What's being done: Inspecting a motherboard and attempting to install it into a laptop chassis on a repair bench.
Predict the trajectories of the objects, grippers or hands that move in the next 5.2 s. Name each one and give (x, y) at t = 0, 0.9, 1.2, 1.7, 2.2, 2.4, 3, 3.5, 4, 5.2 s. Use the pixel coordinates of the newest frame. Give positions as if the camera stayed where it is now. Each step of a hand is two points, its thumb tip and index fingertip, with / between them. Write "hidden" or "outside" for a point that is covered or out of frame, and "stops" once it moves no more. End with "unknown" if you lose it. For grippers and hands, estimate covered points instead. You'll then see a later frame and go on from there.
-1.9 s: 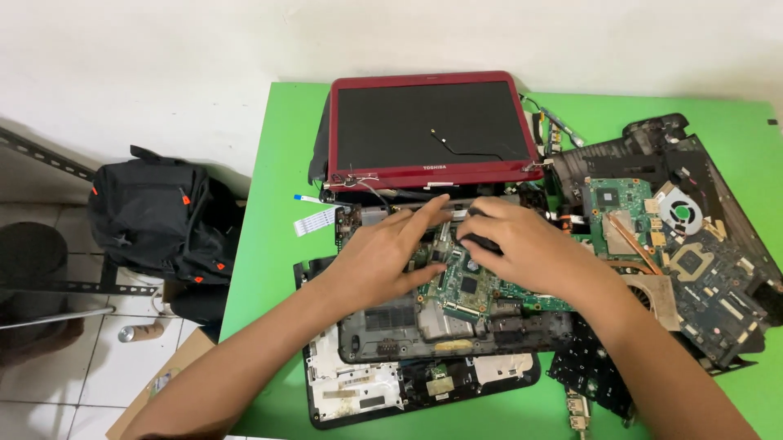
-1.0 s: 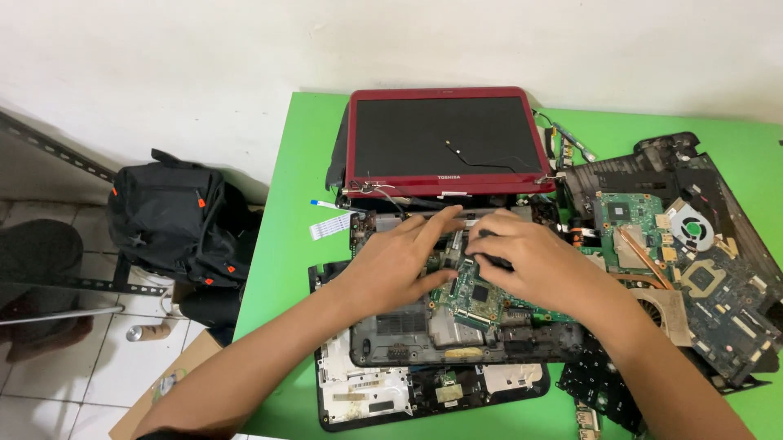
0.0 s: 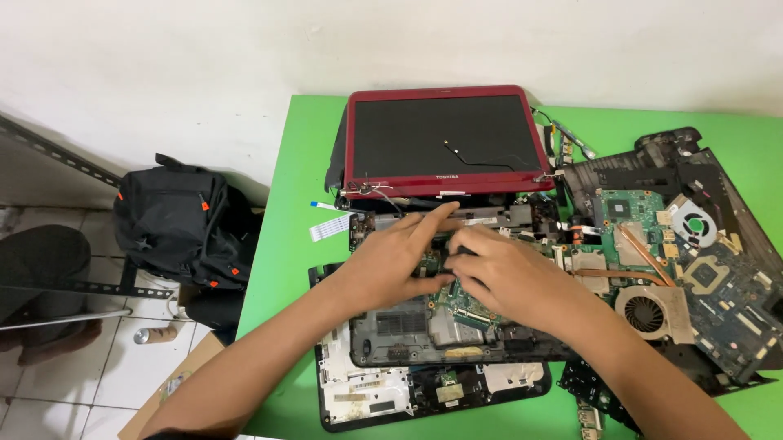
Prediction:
small green motherboard: (456, 279) (460, 279) (459, 279) (459, 280) (458, 280) (456, 280) (459, 280) (460, 281) (462, 279) (479, 295)
black wiping cloth: (465, 259) (463, 242) (458, 244) hidden hidden hidden hidden hidden (477, 244) (640, 270)
left hand: (449, 277)/(459, 202) (446, 283)/(457, 210) (447, 285)/(458, 213) (450, 282)/(459, 212) (450, 282)/(461, 213) (451, 284)/(461, 214) (451, 283)/(462, 214) (452, 281)/(463, 213) (453, 281)/(462, 213) (489, 338)/(491, 287)
right hand: (461, 274)/(461, 277) (474, 259)/(462, 255) (465, 263)/(455, 258) (470, 261)/(464, 260) (472, 266)/(462, 269) (468, 269)/(459, 272) (474, 266)/(462, 267) (468, 265)/(460, 270) (485, 253)/(479, 252) (607, 261)/(574, 240)

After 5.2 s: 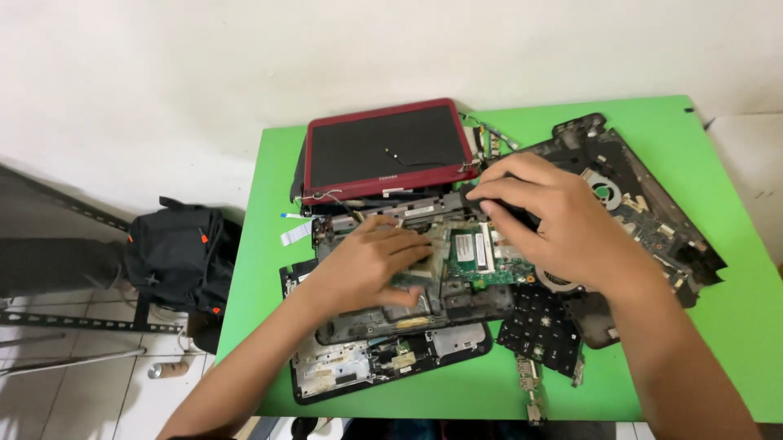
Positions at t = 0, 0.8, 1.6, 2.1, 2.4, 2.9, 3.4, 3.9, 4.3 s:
black wiping cloth: (514, 211) (514, 223) (497, 246) (494, 240) (490, 251) (484, 258) (484, 250) (492, 248) (480, 265)
left hand: (427, 291)/(431, 253) (453, 260)/(456, 236) (455, 295)/(445, 270) (465, 291)/(453, 267) (464, 285)/(453, 247) (461, 279)/(444, 262) (457, 275)/(451, 240) stops
right hand: (489, 207)/(466, 195) (514, 217)/(488, 209) (482, 243)/(466, 234) (477, 238)/(465, 224) (471, 244)/(456, 238) (469, 257)/(455, 248) (487, 252)/(467, 251) (486, 251)/(469, 247) (475, 264)/(463, 258)

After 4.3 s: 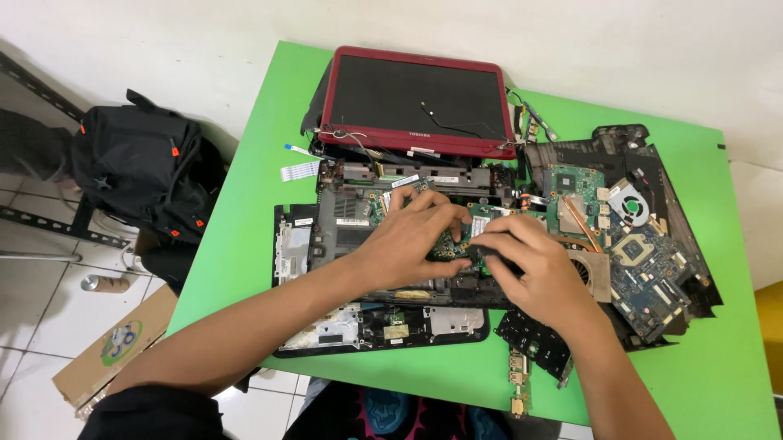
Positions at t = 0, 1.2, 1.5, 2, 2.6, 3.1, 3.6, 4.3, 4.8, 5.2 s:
small green motherboard: (428, 226) (426, 229) (426, 228) (428, 228) (427, 226) (429, 227) (427, 227) (423, 225) (421, 238) (415, 244)
left hand: (466, 261)/(466, 224) (466, 268)/(469, 228) (465, 268)/(472, 226) (463, 268)/(471, 228) (462, 271)/(469, 230) (464, 268)/(470, 229) (456, 242)/(469, 230) (450, 244)/(459, 241) (436, 258)/(451, 236) (443, 250)/(443, 222)
right hand: (488, 253)/(477, 244) (490, 246)/(480, 236) (483, 253)/(474, 244) (496, 245)/(487, 237) (495, 250)/(486, 240) (490, 247)/(483, 235) (479, 253)/(472, 244) (491, 245)/(482, 234) (493, 246)/(486, 233) (471, 265)/(463, 255)

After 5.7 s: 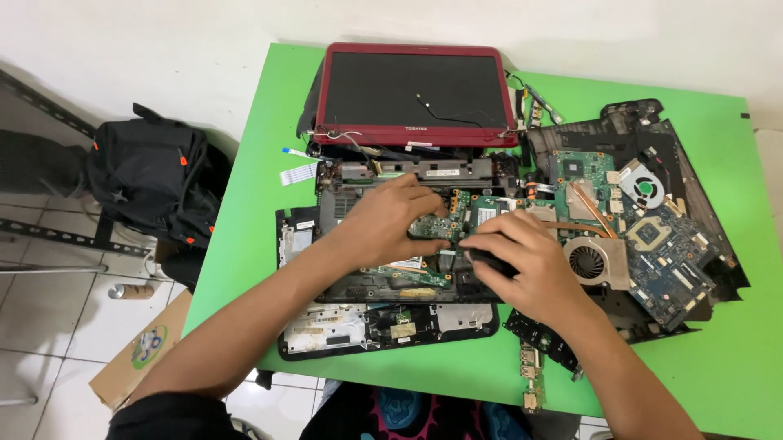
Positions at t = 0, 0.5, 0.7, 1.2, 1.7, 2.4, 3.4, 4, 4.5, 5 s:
black wiping cloth: (491, 260) (508, 235) (515, 225) (509, 224) (496, 241) (481, 244) (480, 254) (477, 265) (484, 264) (484, 257)
left hand: (445, 247)/(438, 220) (451, 232)/(452, 208) (448, 226)/(451, 222) (446, 238)/(444, 225) (448, 235)/(440, 229) (446, 236)/(442, 229) (441, 248)/(445, 225) stops
right hand: (472, 256)/(467, 247) (504, 223)/(485, 216) (512, 216)/(491, 194) (497, 235)/(500, 220) (485, 238)/(474, 226) (474, 247)/(469, 235) (470, 262)/(465, 234) (466, 272)/(463, 244) (472, 268)/(467, 240) (476, 264)/(472, 235)

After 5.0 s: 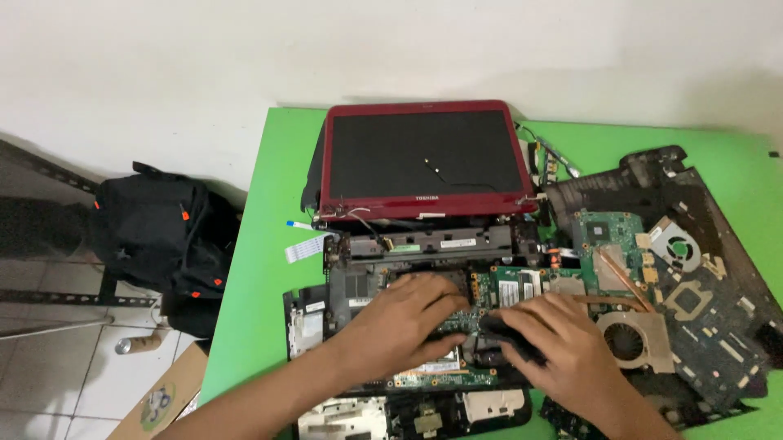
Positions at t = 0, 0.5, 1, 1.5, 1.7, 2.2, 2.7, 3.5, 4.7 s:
black wiping cloth: (510, 336) (503, 333) (507, 330) (519, 324) (517, 335) (511, 339) (507, 324) (500, 328) (494, 327)
left hand: (465, 339)/(468, 307) (465, 342)/(464, 309) (464, 341)/(467, 307) (466, 342)/(463, 310) (463, 339)/(464, 309) (465, 341)/(462, 310) (464, 341)/(464, 311) (465, 342)/(463, 310) (460, 339)/(469, 291)
right hand: (501, 343)/(495, 312) (491, 339)/(491, 311) (493, 332)/(496, 311) (502, 321)/(501, 311) (494, 331)/(498, 326) (495, 333)/(497, 329) (491, 321)/(493, 310) (486, 326)/(485, 312) (480, 321)/(479, 311)

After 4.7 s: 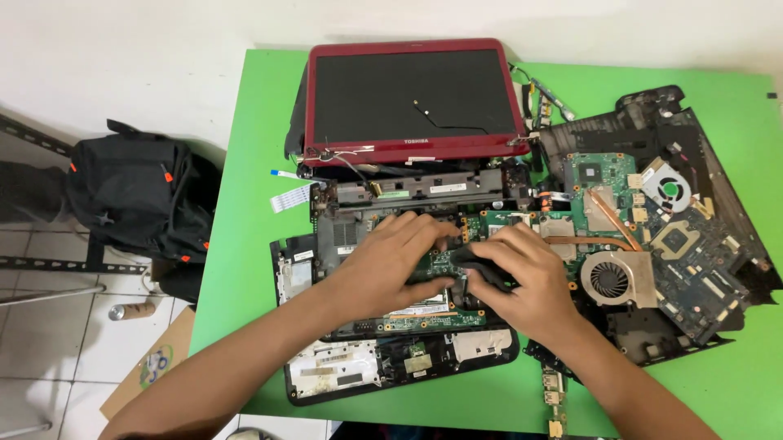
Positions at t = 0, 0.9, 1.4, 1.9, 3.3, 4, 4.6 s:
right hand: (468, 263)/(467, 254) (468, 272)/(469, 268) (472, 265)/(465, 255) (464, 259)/(458, 250) (467, 262)/(456, 252) (459, 274)/(457, 274) (466, 276)/(460, 261)

